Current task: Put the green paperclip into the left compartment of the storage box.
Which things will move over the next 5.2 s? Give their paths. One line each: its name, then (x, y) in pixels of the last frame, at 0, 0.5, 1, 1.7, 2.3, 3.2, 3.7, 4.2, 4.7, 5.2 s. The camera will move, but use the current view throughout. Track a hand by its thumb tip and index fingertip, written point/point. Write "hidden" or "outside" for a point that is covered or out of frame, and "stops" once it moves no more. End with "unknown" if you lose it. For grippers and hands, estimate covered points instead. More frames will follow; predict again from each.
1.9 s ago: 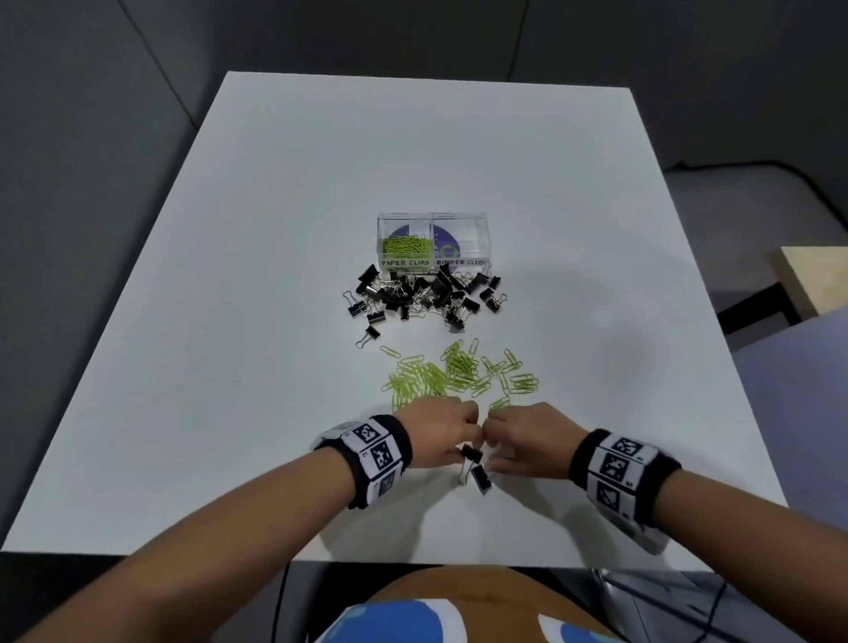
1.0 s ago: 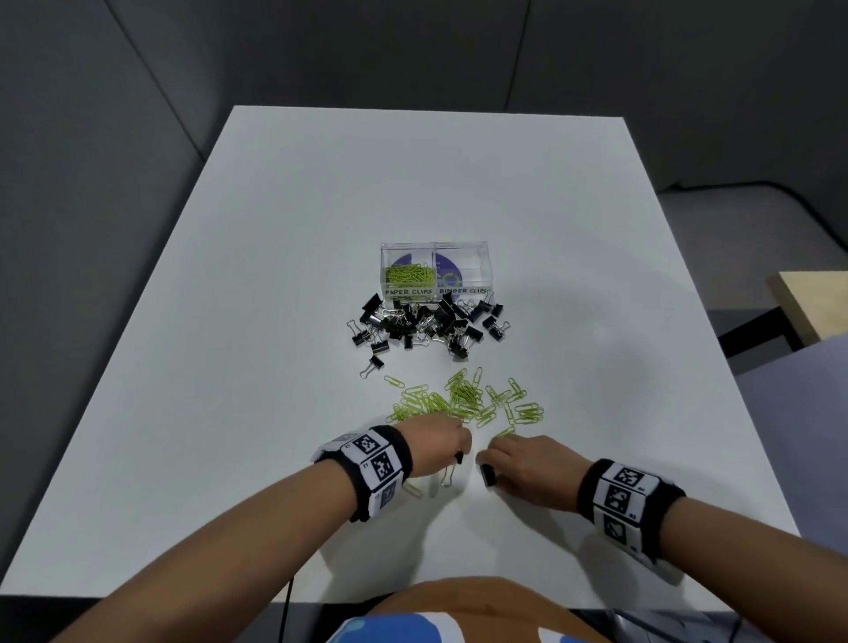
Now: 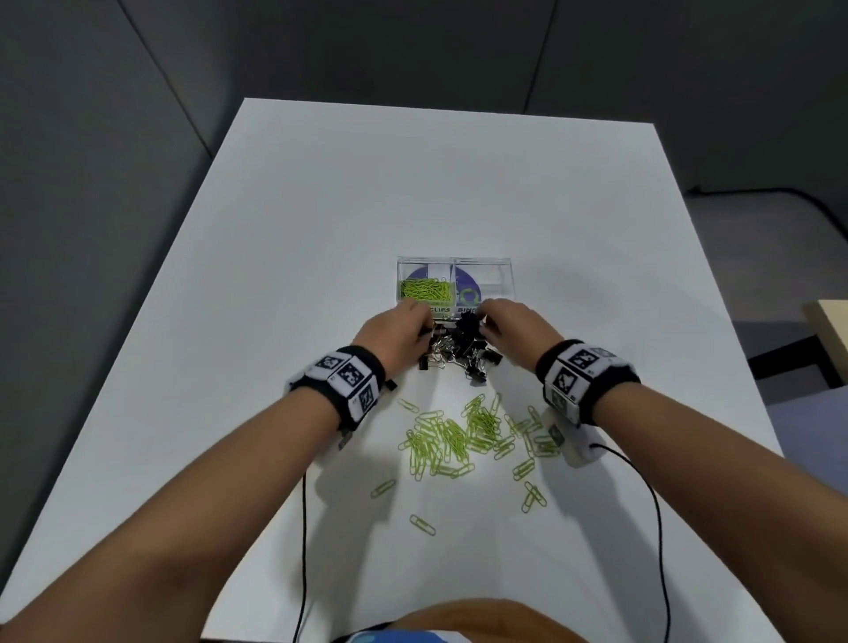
small bunch of green paperclips: hidden hidden hidden hidden hidden (432, 428) (420, 413) (397, 289) (415, 271) hidden
small bunch of green paperclips: hidden hidden hidden hidden hidden (473, 426) (479, 415) (446, 267) hidden hidden
left hand: (432, 329)/(428, 322) (401, 442)/(394, 428) (448, 474)/(425, 469) (434, 472)/(439, 401) (422, 447)/(421, 421) (413, 426)/(428, 414) (410, 410)/(413, 413) (395, 289)/(398, 301) (414, 261)/(414, 265) (406, 357)/(410, 362)
right hand: (481, 322)/(477, 317) (537, 455)/(533, 437) (508, 461)/(511, 460) (477, 471)/(475, 396) (464, 465)/(461, 414) (477, 425)/(471, 419) (481, 416)/(478, 410) (444, 267)/(441, 267) (447, 271)/(436, 272) (547, 387)/(543, 382)

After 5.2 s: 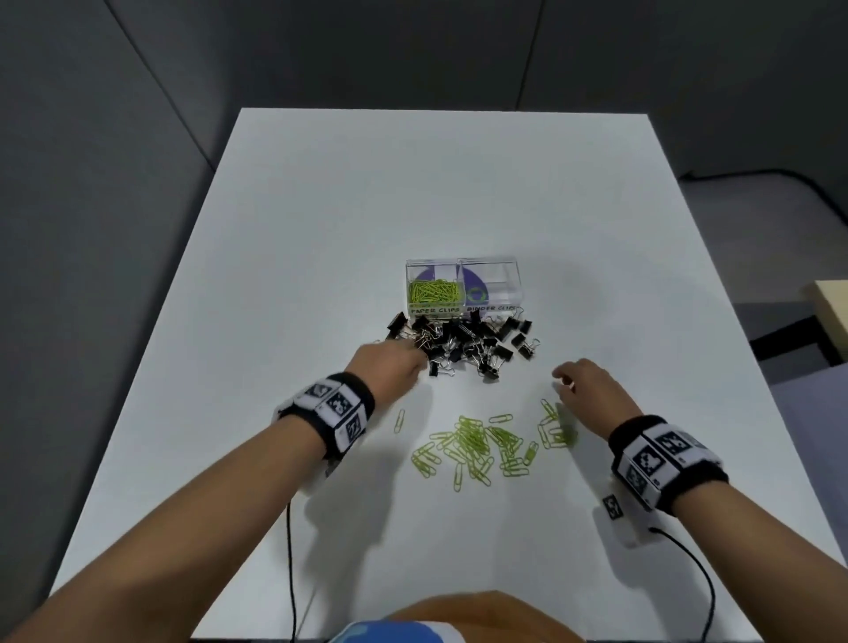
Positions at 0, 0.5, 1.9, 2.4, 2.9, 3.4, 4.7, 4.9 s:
pile of green paperclips: (473, 447) (481, 450) (482, 453) (490, 451) (482, 440) (476, 438) (467, 430) (461, 431)
left hand: (422, 359)/(425, 363) (436, 446)/(448, 423) (463, 473)/(477, 415) (458, 440)/(471, 420) (468, 444)/(469, 413) (458, 442)/(467, 417) (435, 416)/(453, 413) (430, 413)/(448, 407)
right hand: (559, 381)/(554, 376) (524, 441)/(520, 423) (558, 436)/(543, 403) (508, 433)/(504, 424) (484, 460)/(492, 418) (488, 452)/(493, 420) (476, 427)/(476, 413) (479, 422)/(477, 417)

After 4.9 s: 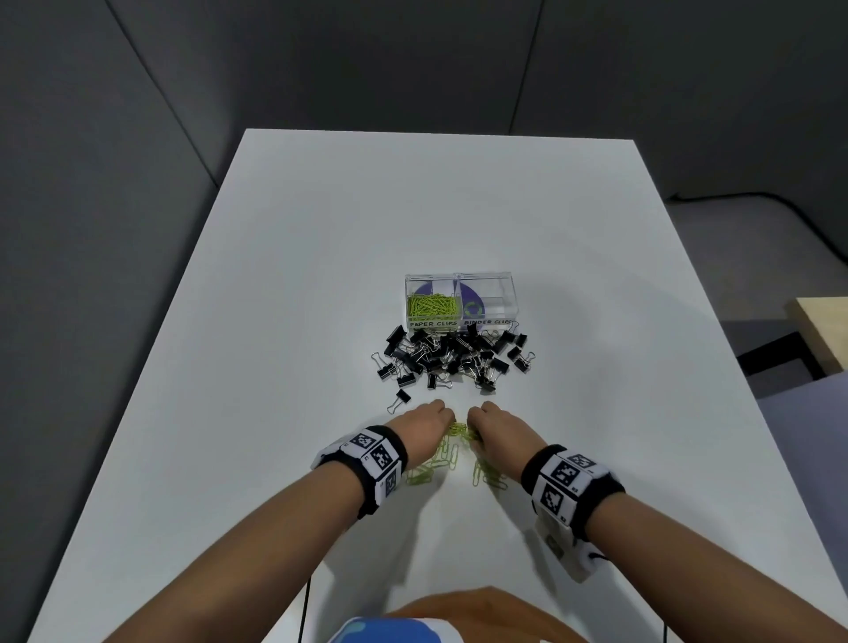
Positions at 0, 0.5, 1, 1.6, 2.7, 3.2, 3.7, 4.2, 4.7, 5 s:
pile of green paperclips: (458, 441) (460, 449) (454, 453) (465, 449) (439, 460) (439, 460) (439, 460) (439, 460) (450, 476) (456, 474)
small bunch of green paperclips: hidden hidden hidden hidden (430, 422) (406, 269) hidden hidden hidden hidden
left hand: (427, 424)/(445, 418) (447, 432)/(429, 432) (446, 414)/(429, 421) (460, 438)/(457, 409) (434, 420)/(421, 417) (405, 267)/(397, 269) (441, 283)/(432, 282) (442, 349)/(444, 346) (425, 484)/(439, 449) (433, 475)/(447, 436)
right hand: (476, 432)/(474, 428) (483, 420)/(480, 419) (486, 399)/(489, 411) (472, 452)/(490, 417) (481, 434)/(486, 433) (424, 283)/(438, 284) (462, 312)/(453, 319) (481, 433)/(465, 415) (502, 537)/(479, 480) (484, 484)/(482, 454)

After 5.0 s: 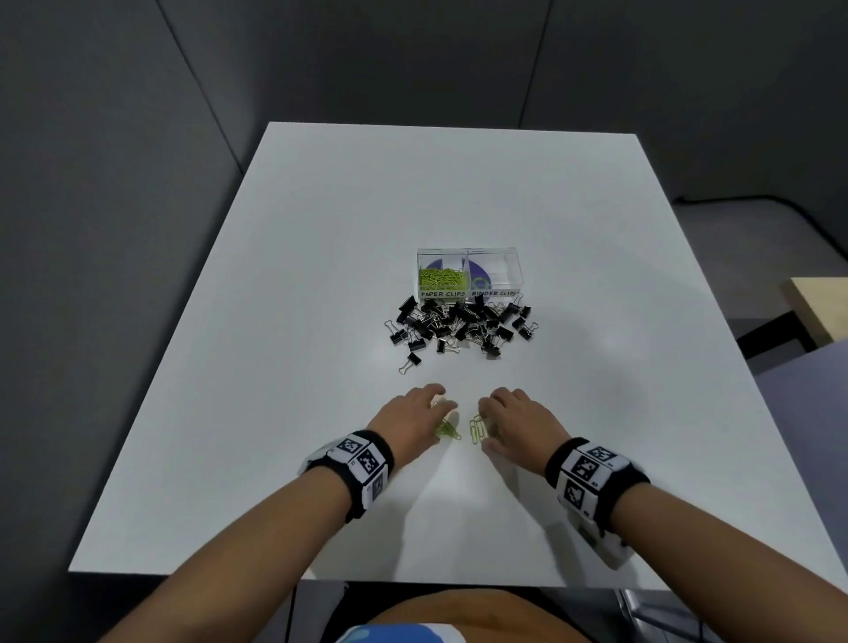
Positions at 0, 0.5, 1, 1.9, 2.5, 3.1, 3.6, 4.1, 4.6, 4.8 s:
left hand: (439, 429)/(453, 396) (445, 432)/(456, 412) (442, 423)/(441, 412) (423, 393)/(439, 387) (419, 403)/(411, 397) (422, 400)/(411, 403) (415, 386)/(432, 383) (438, 370)/(416, 373) (439, 372)/(430, 377) (445, 375)/(429, 388)
right hand: (487, 439)/(486, 413) (483, 434)/(491, 414) (475, 429)/(471, 416) (497, 393)/(486, 385) (500, 439)/(493, 401) (484, 414)/(490, 400) (488, 394)/(496, 397) (511, 384)/(501, 388) (487, 407)/(492, 409) (488, 404)/(493, 409)

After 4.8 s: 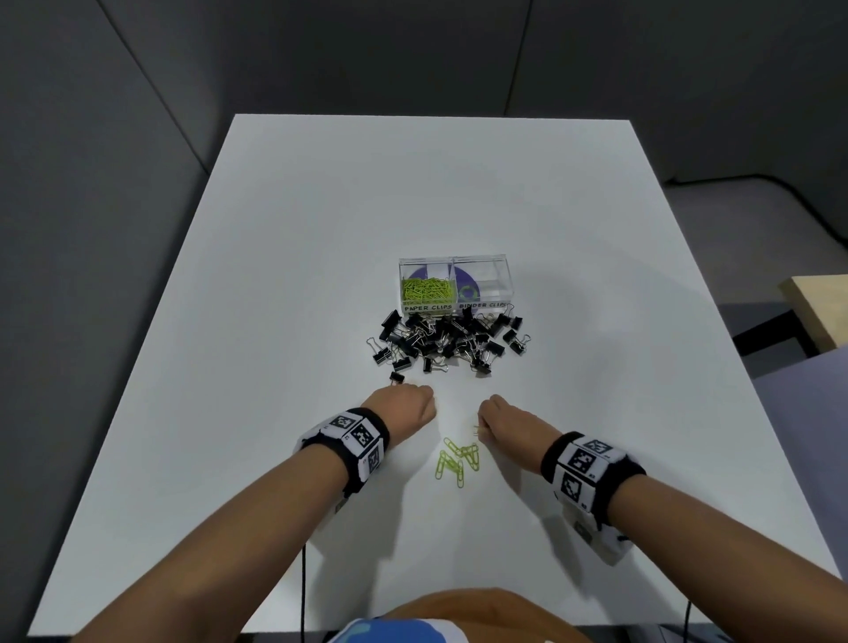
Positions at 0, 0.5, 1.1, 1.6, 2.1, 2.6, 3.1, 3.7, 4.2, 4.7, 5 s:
left hand: (434, 396)/(417, 409) (432, 412)/(441, 407) (459, 446)/(456, 429) (446, 427)/(444, 424) (434, 422)/(415, 426) (412, 408)/(395, 415) (413, 471)/(402, 432) (410, 431)/(408, 410) (402, 423)/(396, 416) (401, 415)/(393, 423) (413, 410)/(398, 418)
right hand: (481, 426)/(486, 429) (492, 422)/(485, 430) (481, 442)/(488, 438) (491, 433)/(495, 439) (505, 414)/(499, 426) (497, 412)/(479, 421) (461, 461)/(475, 431) (469, 433)/(470, 440) (476, 434)/(487, 435) (474, 430)/(476, 436) (483, 419)/(483, 432)

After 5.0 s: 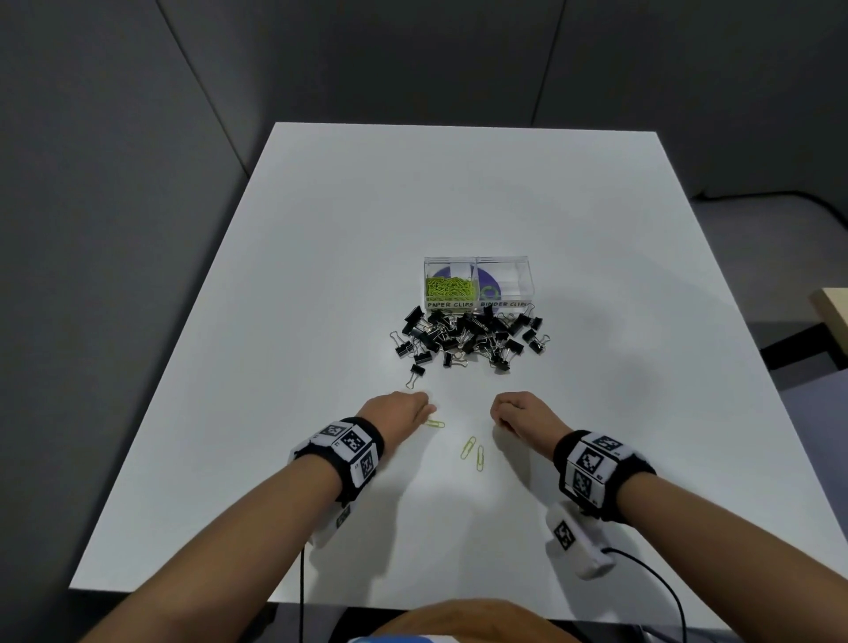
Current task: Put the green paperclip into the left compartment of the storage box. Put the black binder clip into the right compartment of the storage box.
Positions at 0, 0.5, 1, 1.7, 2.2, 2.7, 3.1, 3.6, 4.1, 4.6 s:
pile of green paperclips: (473, 452) (470, 446) (462, 438) hidden hidden hidden hidden hidden hidden hidden
pile of black binder clips: (468, 337) (468, 337) (468, 337) (468, 337) (468, 337) (468, 337) (472, 338) (474, 344) (473, 344) (477, 359)
left hand: (432, 401)/(417, 409) (437, 418)/(431, 403) (433, 421)/(424, 419) (418, 288)/(413, 294) (432, 262)/(426, 267) (437, 250)/(443, 247) (430, 343)/(427, 319) (460, 371)/(437, 326) (458, 368)/(444, 334) (444, 353)/(447, 355)
right hand: (500, 413)/(500, 425) (474, 456)/(479, 444) (466, 438)/(466, 426) (460, 292)/(459, 302) (462, 256)/(458, 257) (543, 309)/(535, 301) (521, 354)/(517, 324) (498, 389)/(502, 330) (491, 375)/(501, 341) (512, 358)/(507, 355)

